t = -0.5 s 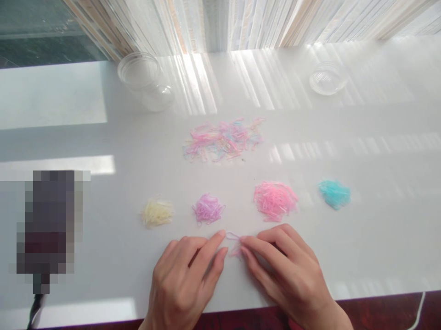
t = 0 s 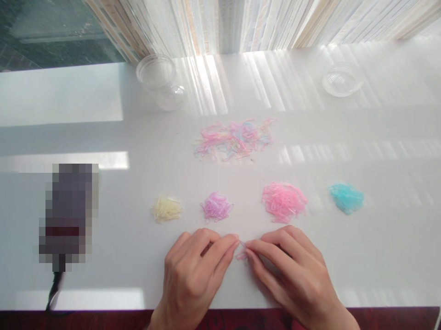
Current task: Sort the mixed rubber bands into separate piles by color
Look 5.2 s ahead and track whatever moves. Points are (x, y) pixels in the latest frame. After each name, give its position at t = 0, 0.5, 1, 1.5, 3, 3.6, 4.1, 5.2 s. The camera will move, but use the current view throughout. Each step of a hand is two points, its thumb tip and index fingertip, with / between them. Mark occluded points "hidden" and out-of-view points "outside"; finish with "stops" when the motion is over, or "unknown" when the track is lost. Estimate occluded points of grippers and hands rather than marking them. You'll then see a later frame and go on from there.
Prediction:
purple rubber band: (242, 244) (238, 247) (240, 248) (213, 225) hidden hidden hidden hidden
left hand: (227, 240)/(235, 239) (224, 248)/(229, 247) (225, 249)/(234, 250) (201, 236)/(211, 237) (225, 251)/(237, 253) (230, 252)/(237, 256) (230, 254)/(237, 252) (227, 252)/(234, 256)
right hand: (255, 248)/(249, 250) (251, 253)/(243, 247) (252, 247)/(245, 249) (253, 246)/(245, 246) (262, 251)/(252, 250) (266, 252)/(257, 255) (261, 255)/(254, 260) (258, 254)/(251, 257)

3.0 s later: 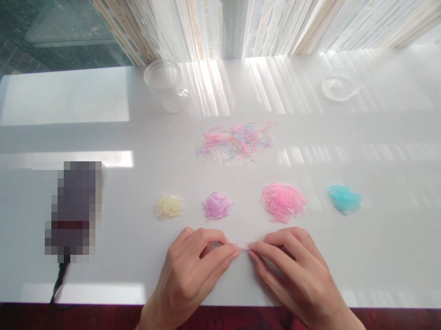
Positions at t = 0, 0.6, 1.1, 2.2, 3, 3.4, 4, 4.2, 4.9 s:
pale yellow rubber band: (244, 247) (245, 249) (243, 252) (242, 252) (241, 253) (241, 253) (241, 255) (241, 255) (159, 218)
left hand: (225, 248)/(236, 250) (230, 249)/(236, 253) (230, 250)/(237, 248) (227, 248)/(234, 252) (227, 249)/(234, 254) (228, 250)/(235, 252) (228, 249)/(234, 254) (229, 249)/(233, 255) (150, 223)/(152, 223)
right hand: (261, 248)/(252, 247) (265, 250)/(257, 252) (260, 252)/(253, 256) (257, 251)/(250, 253) (258, 251)/(250, 256) (258, 252)/(250, 256) (259, 254)/(249, 257) (258, 255)/(250, 258) (262, 255)/(254, 264)

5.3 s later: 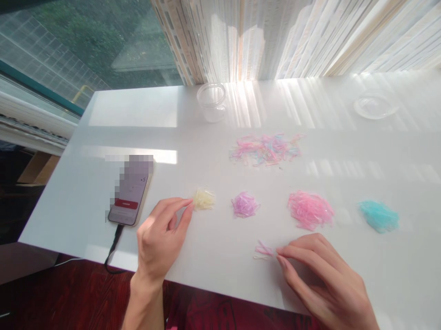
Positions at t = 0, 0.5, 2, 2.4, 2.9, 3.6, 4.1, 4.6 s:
purple rubber band: (265, 247) (265, 247) (267, 251) (267, 252) (268, 252) (267, 257) (239, 218) (240, 215)
left hand: (188, 205)/(191, 202) (254, 254)/(256, 245) (256, 249)/(263, 252) (254, 250)/(263, 250) (255, 249)/(265, 250) (255, 250)/(262, 258) (229, 223)/(235, 223) (223, 216)/(230, 211)
right hand: (287, 253)/(281, 259) (280, 257)/(274, 255) (279, 257)/(275, 254) (279, 257)/(273, 252) (281, 257)/(276, 258) (281, 258)/(275, 260) (280, 263)/(272, 252) (281, 262)/(272, 252)

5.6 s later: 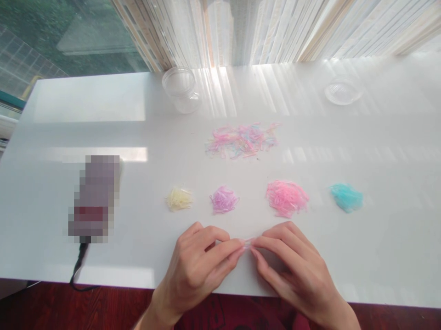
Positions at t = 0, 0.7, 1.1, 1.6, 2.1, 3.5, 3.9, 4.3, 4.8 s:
pink rubber band: (248, 241) (248, 243) (250, 243) (249, 242) (249, 241) (249, 243) (245, 241) (236, 236) (241, 241)
right hand: (258, 249)/(252, 247) (258, 252)/(254, 252) (270, 253)/(264, 257) (260, 258)/(256, 256) (265, 254)/(257, 254) (262, 247)/(254, 240) (258, 245)/(250, 240) (259, 241)/(251, 243) (253, 248)/(246, 249)

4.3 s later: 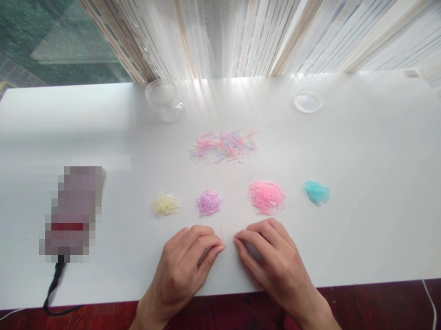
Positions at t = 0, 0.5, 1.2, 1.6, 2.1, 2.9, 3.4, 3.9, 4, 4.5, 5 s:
pink rubber band: (222, 236) (226, 239) (228, 250) (227, 249) (228, 252) (260, 240) (282, 215) (283, 212) (283, 212) hidden hidden
pale yellow rubber band: (225, 245) (227, 246) (227, 247) (226, 247) (227, 250) (229, 249) (229, 249) (227, 250) (227, 250) (225, 250) (215, 284)
left hand: (218, 242)/(222, 246) (220, 245)/(224, 248) (219, 248)/(225, 250) (218, 250)/(226, 252) (220, 251)/(225, 254) (221, 249)/(226, 254) (220, 248)/(225, 252) (219, 247)/(224, 251) (219, 249)/(224, 252) (220, 249)/(222, 252) (207, 284)/(207, 291)
right hand: (243, 238)/(236, 241) (237, 245)/(230, 246) (237, 249)/(230, 239) (237, 250)/(228, 245) (236, 253)/(228, 251) (265, 243)/(264, 242) (284, 221)/(292, 221) (288, 215)/(298, 206) (287, 211)/(296, 203) (298, 217)/(297, 208) (224, 286)/(213, 291)

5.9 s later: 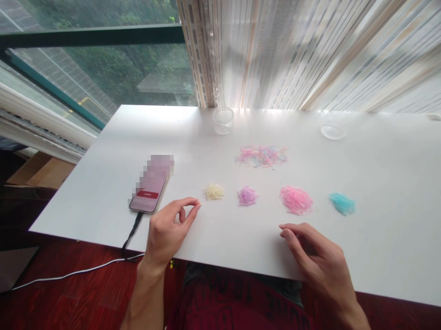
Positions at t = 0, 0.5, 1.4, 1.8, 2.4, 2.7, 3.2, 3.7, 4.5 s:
pale yellow rubber band: (201, 204) (196, 192) (202, 192) (204, 195) (205, 186) (206, 188) (206, 188) (208, 190) hidden
left hand: (197, 205)/(197, 202) (191, 193)/(191, 191) (199, 197)/(197, 191) (201, 196)/(197, 187) (197, 193)/(204, 184) (200, 192)/(204, 185) (200, 193)/(204, 187) (201, 195)/(206, 190) (198, 186)/(203, 178)

